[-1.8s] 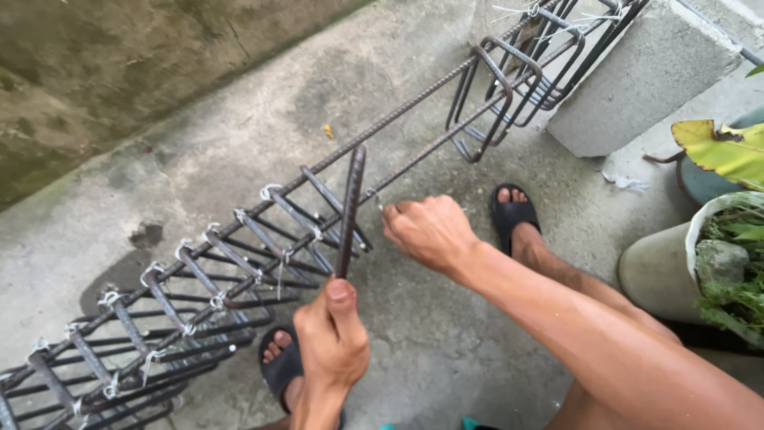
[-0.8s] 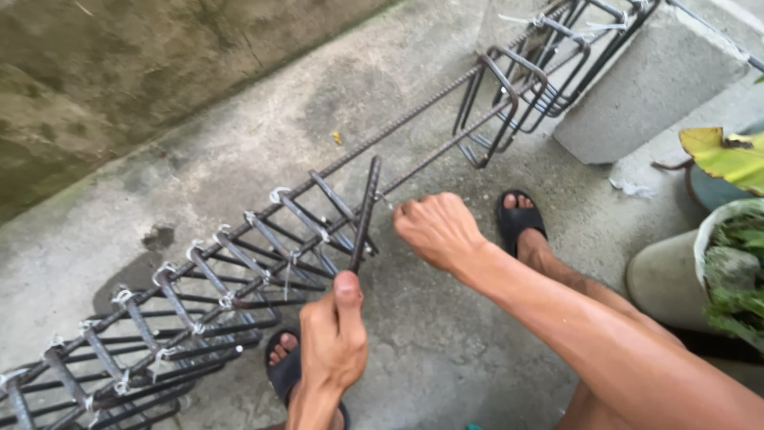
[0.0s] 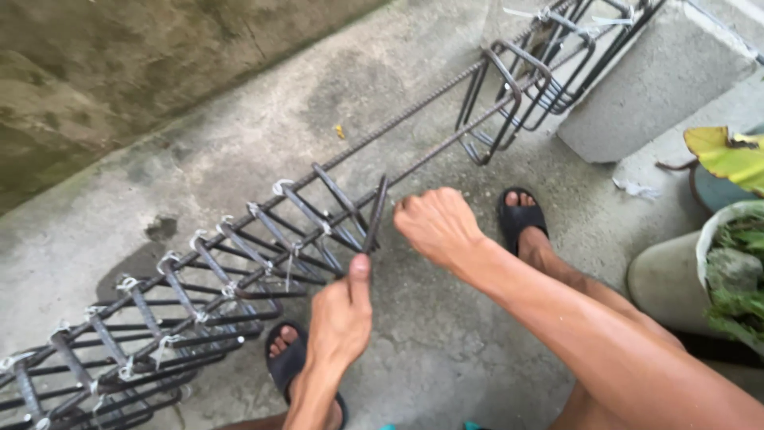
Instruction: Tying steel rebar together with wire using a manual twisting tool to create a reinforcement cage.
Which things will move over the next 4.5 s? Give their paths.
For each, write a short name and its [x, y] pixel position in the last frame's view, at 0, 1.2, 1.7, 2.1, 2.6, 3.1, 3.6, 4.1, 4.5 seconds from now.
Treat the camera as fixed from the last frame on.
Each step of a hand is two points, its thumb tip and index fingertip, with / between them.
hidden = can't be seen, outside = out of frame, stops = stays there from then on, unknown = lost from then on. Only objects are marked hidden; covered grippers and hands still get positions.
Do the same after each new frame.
steel twisting tool with looped handle: [372, 233] [376, 232] [371, 222] [343, 216] [362, 216] [382, 214] [361, 210] [368, 206] [371, 213]
short piece of tie wire: [393, 201] [384, 190] [388, 193] [378, 185] [391, 179] [401, 178] [394, 174] [390, 181] [392, 188]
left hand: [357, 271]/[359, 310] [359, 265]/[361, 304] [355, 260]/[359, 301] [335, 251]/[347, 291] [357, 261]/[367, 290] [370, 247]/[375, 292] [353, 253]/[376, 287] [360, 249]/[367, 288] [362, 252]/[367, 294]
right hand: [410, 214]/[420, 221] [401, 214]/[419, 221] [401, 214]/[421, 216] [393, 204]/[396, 211] [406, 180]/[404, 197] [408, 184]/[404, 198] [410, 182]/[403, 193] [410, 206]/[400, 199] [409, 210]/[403, 208]

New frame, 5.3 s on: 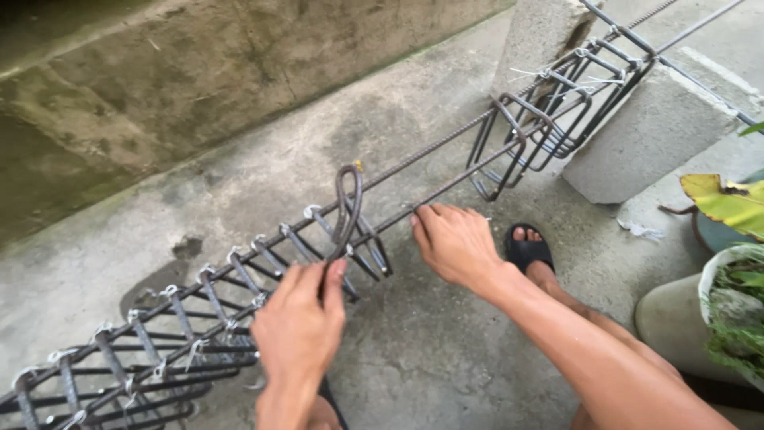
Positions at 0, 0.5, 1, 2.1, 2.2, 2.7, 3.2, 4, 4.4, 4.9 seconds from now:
steel twisting tool with looped handle: [340, 242] [260, 266] [249, 283] stops
short piece of tie wire: [412, 209] [366, 246] [369, 261] [366, 225] [371, 224] [378, 236] [412, 200] [437, 231] [426, 199] [438, 222]
left hand: [335, 269]/[324, 273] [248, 286]/[253, 278] [362, 286]/[350, 281] [348, 230]/[357, 270] [353, 228]/[363, 268] [363, 219]/[369, 269] [401, 249]/[400, 261] [418, 269]/[420, 241] [406, 252]/[401, 231] [391, 261]/[409, 234]
right hand: [416, 221]/[428, 225] [380, 265]/[387, 267] [372, 251]/[409, 288] [380, 219]/[399, 251] [387, 218]/[399, 248] [393, 212]/[398, 251] [430, 190]/[416, 211] [474, 157]/[481, 184] [478, 162]/[442, 156] [468, 171]/[455, 184]

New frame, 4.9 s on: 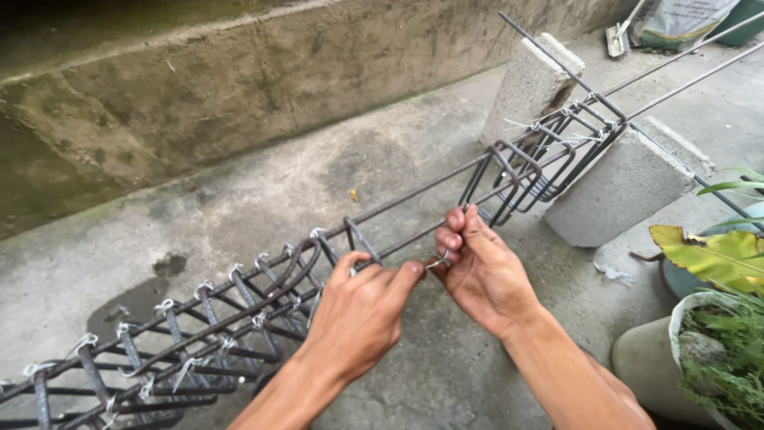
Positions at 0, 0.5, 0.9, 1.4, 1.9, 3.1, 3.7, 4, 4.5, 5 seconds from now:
steel twisting tool with looped handle: [259, 306] [259, 306] [259, 306] [259, 306] [259, 306] [259, 306] [277, 283] [274, 257] [434, 309] [427, 285]
short piece of tie wire: [442, 258] [415, 264] [401, 291] [396, 316] [375, 356] [378, 249] [412, 232] [427, 223] [425, 239] [485, 205]
left hand: [396, 292]/[414, 267] [362, 283]/[380, 257] [410, 299]/[373, 243] [375, 326]/[361, 338] [363, 355]/[357, 364] [310, 255]/[309, 226] [279, 301]/[266, 279] [253, 286]/[263, 255] [434, 366]/[441, 351] [405, 314]/[406, 299]
right hand: [471, 213]/[459, 224] [448, 222]/[431, 241] [422, 241]/[406, 257] [411, 268]/[409, 292] [375, 326]/[379, 352] [389, 276]/[392, 262] [413, 253]/[409, 249] [430, 235]/[425, 233] [423, 246]/[421, 245] [480, 210]/[469, 214]

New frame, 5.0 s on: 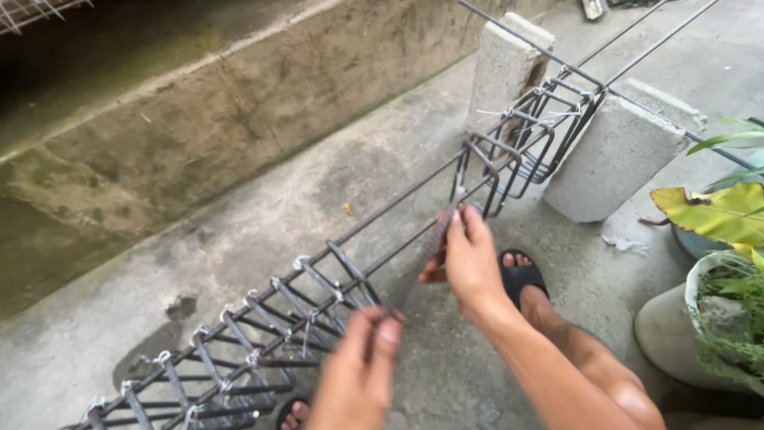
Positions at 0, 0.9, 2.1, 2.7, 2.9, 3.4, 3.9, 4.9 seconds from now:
steel twisting tool with looped handle: [406, 301] [334, 318] [304, 327] [314, 288] [303, 273] [284, 274] [274, 294] [270, 305]
short piece of tie wire: [456, 209] [448, 186] [418, 210] [421, 215] [420, 214] [398, 236] [376, 257] [371, 247]
left hand: [389, 333]/[392, 317] [329, 327]/[328, 331] [306, 341]/[300, 351] [314, 304]/[311, 311] [300, 286]/[294, 295] [282, 292]/[282, 295] [274, 310]/[266, 321] [271, 320]/[276, 323]
right hand: [451, 214]/[442, 220] [450, 200]/[443, 212] [423, 221]/[415, 217] [425, 220]/[419, 215] [425, 220]/[416, 215] [403, 248]/[399, 239] [380, 266]/[378, 271] [374, 259]/[376, 252]

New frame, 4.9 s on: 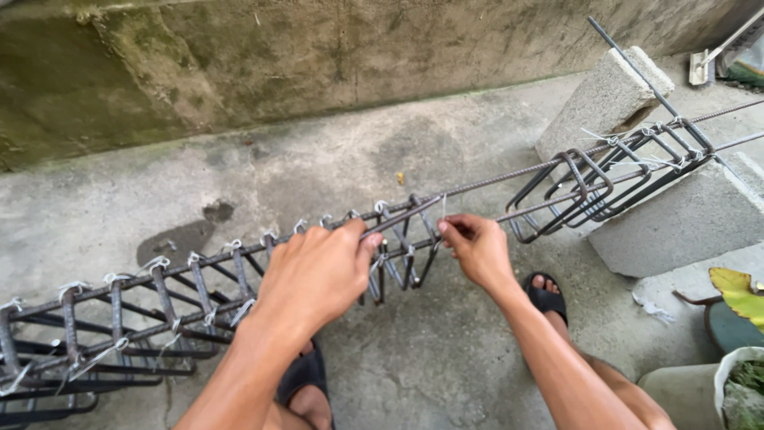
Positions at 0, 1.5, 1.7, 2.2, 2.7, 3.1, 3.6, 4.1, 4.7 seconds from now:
steel twisting tool with looped handle: [372, 229] [377, 242] [379, 245] [385, 253] [432, 241] [451, 242] [472, 243] [383, 275] [394, 289]
short piece of tie wire: [443, 217] [415, 259] [415, 256] [415, 259] [423, 254] [431, 250] [441, 244] [439, 241] [445, 228]
left hand: [368, 243]/[358, 249] [360, 252]/[363, 258] [362, 256]/[358, 260] [367, 267]/[358, 269] [401, 266]/[388, 268] [475, 201]/[461, 205] [438, 269]/[426, 269] [340, 360]/[356, 273] [354, 349]/[365, 294]
right hand: [442, 229]/[445, 224] [424, 268]/[421, 263] [429, 268]/[426, 257] [423, 273]/[424, 261] [420, 277]/[420, 264] [420, 265]/[425, 267] [429, 264]/[432, 262] [440, 257]/[444, 253] [445, 237]/[448, 236]

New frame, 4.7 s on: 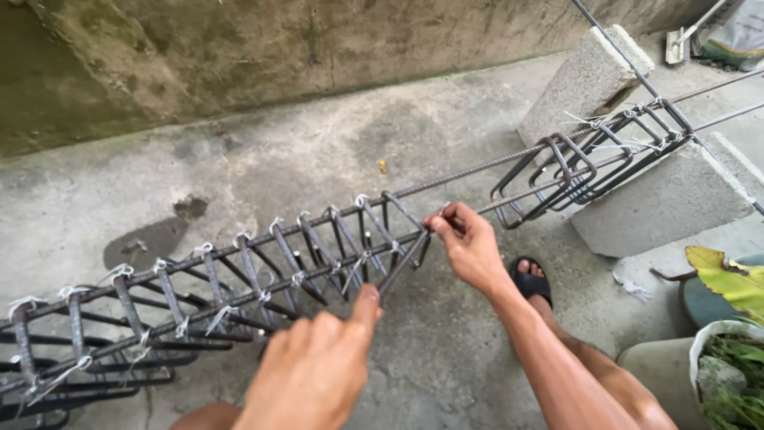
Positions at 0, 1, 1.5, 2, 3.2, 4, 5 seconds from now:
steel twisting tool with looped handle: [389, 282] [409, 255] [370, 286] [491, 226] [521, 114] [443, 132] [437, 313]
short piece of tie wire: [437, 215] [428, 209] [427, 211] [427, 207] [430, 208] [423, 202] [434, 215]
left hand: [351, 345]/[359, 288] [388, 292]/[375, 299] [375, 322]/[373, 285] [505, 243]/[495, 203] [612, 68]/[515, 109] [488, 10]/[455, 65] [398, 363]/[373, 336]
right hand: [438, 225]/[441, 223] [428, 220]/[427, 219] [428, 217]/[425, 219] [428, 216]/[425, 218] [432, 217]/[428, 218] [425, 210]/[424, 210] [436, 211]/[432, 213]

